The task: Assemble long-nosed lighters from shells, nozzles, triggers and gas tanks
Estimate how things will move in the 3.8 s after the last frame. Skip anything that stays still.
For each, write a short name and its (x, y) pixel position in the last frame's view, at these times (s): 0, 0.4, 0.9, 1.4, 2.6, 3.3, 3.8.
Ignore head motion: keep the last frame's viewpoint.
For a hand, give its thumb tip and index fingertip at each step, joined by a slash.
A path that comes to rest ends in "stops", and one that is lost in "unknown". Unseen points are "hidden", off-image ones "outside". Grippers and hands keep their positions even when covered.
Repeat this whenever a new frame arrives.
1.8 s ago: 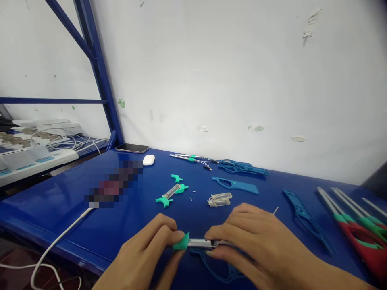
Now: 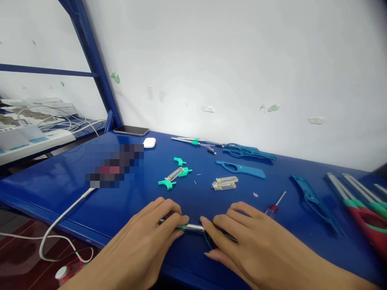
metal nozzle tube with green collar and wires: (187, 227) (188, 227) (193, 224) (195, 220) (186, 221) stops
blue lighter shell half: (219, 239) (219, 238) (219, 239) (237, 243) stops
left hand: (166, 231)/(190, 223) (176, 228)/(193, 219) (159, 233)/(196, 223) (168, 223)/(195, 216) (166, 225)/(197, 221) (162, 229)/(196, 221) (162, 230)/(192, 221)
right hand: (207, 250)/(200, 227) (210, 241)/(203, 228) (206, 248)/(204, 225) (219, 224)/(210, 225) (223, 219)/(220, 235) (217, 219)/(216, 231) (221, 217)/(213, 223)

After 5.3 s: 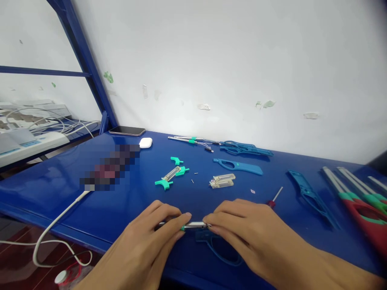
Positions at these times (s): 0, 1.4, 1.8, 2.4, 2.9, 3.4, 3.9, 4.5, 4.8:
metal nozzle tube with green collar and wires: (187, 226) (180, 240) (178, 239) (182, 240) (187, 235) (189, 236) (191, 226) (193, 225) (189, 224)
blue lighter shell half: (225, 246) (226, 245) (226, 243) (225, 242) (226, 241) (225, 242) (224, 233) (241, 236) (241, 236)
right hand: (228, 223)/(204, 229) (209, 254)/(204, 239) (213, 247)/(200, 238) (209, 251)/(199, 232) (208, 250)/(198, 228) (203, 253)/(197, 226) (206, 239)/(197, 217) (232, 183)/(226, 180) (244, 236)/(248, 226)

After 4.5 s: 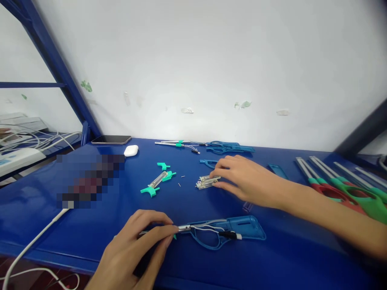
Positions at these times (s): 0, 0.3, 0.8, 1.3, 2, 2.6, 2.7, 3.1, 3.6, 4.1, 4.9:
metal nozzle tube with green collar and wires: (178, 230) (175, 229) (175, 231) (174, 230) (165, 231) (171, 230) (168, 231) (170, 232) (171, 230) (176, 230) (166, 232)
green plastic trigger: (169, 176) (169, 176) (169, 176) (169, 176) (169, 175) (189, 194) (197, 207) (208, 230) (205, 237) (209, 235) (215, 233)
left hand: (167, 236)/(176, 231) (172, 232)/(187, 225) (198, 227)/(210, 227) (197, 220)/(209, 225) (175, 189)/(179, 184) (178, 195)/(178, 197) (184, 213)/(188, 216) (196, 231)/(202, 241) (202, 242)/(211, 240) (188, 231)/(209, 227) (188, 230)/(213, 219)
right hand: (216, 183)/(211, 181) (226, 233)/(231, 222) (231, 228)/(229, 232) (233, 232)/(223, 230) (233, 241)/(225, 238) (231, 237)/(224, 242) (232, 236)/(225, 242) (233, 234)/(224, 241) (234, 234)/(228, 242) (233, 232)/(229, 241) (236, 233)/(225, 237)

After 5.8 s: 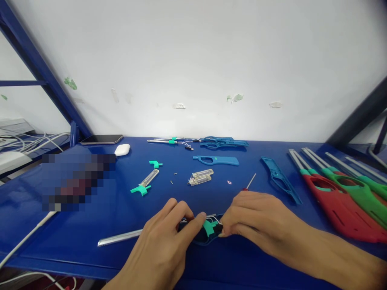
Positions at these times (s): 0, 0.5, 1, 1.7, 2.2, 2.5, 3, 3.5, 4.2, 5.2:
left hand: (178, 222)/(205, 213) (182, 217)/(207, 215) (189, 218)/(207, 219) (184, 216)/(206, 216) (183, 216)/(207, 217) (183, 217)/(207, 216) (183, 217)/(207, 216) (179, 221)/(207, 221) (180, 221)/(205, 220) (177, 221)/(206, 221)
right hand: (228, 222)/(225, 236) (225, 220)/(222, 230) (226, 218)/(227, 232) (226, 229)/(222, 235) (227, 232)/(221, 238) (226, 232)/(219, 235) (226, 230)/(218, 236) (224, 231)/(221, 230) (222, 214)/(220, 226) (218, 218)/(210, 220)

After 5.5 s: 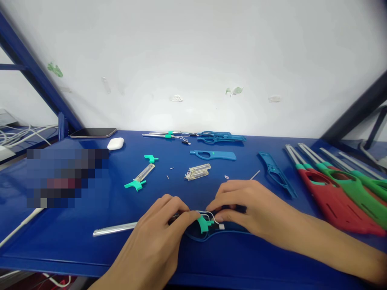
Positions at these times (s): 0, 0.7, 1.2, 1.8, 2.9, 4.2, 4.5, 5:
blue lighter shell half: (218, 226) (218, 226) (217, 226) (218, 229) (219, 229) (220, 231) (220, 232) (220, 235)
small screwdriver with red-purple handle: (250, 180) (249, 180) (242, 181) (236, 181) stops
left hand: (173, 218)/(203, 217) (172, 219)/(201, 218) (172, 219)/(199, 219) (173, 219)/(203, 216) (175, 219)/(204, 220) (191, 238)/(203, 243) (191, 238)/(205, 241) (197, 234)/(200, 238)
right hand: (212, 215)/(206, 216) (213, 212)/(202, 217) (213, 212)/(202, 216) (211, 215)/(209, 221) (217, 214)/(209, 217) (222, 238)/(229, 242) (221, 233)/(226, 239) (214, 219)/(214, 230)

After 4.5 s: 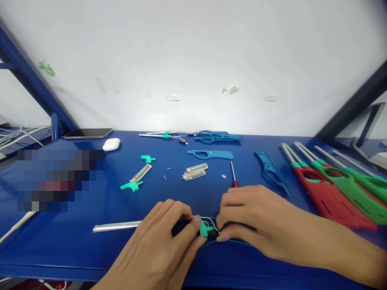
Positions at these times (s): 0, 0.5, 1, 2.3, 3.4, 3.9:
left hand: (189, 238)/(203, 241) (194, 234)/(198, 238) (196, 234)/(199, 237) (194, 234)/(203, 241) stops
right hand: (218, 233)/(224, 238) (212, 218)/(211, 230) (217, 231)/(213, 230) (226, 231)/(213, 232) (234, 233)/(220, 246) (232, 238)/(221, 244)

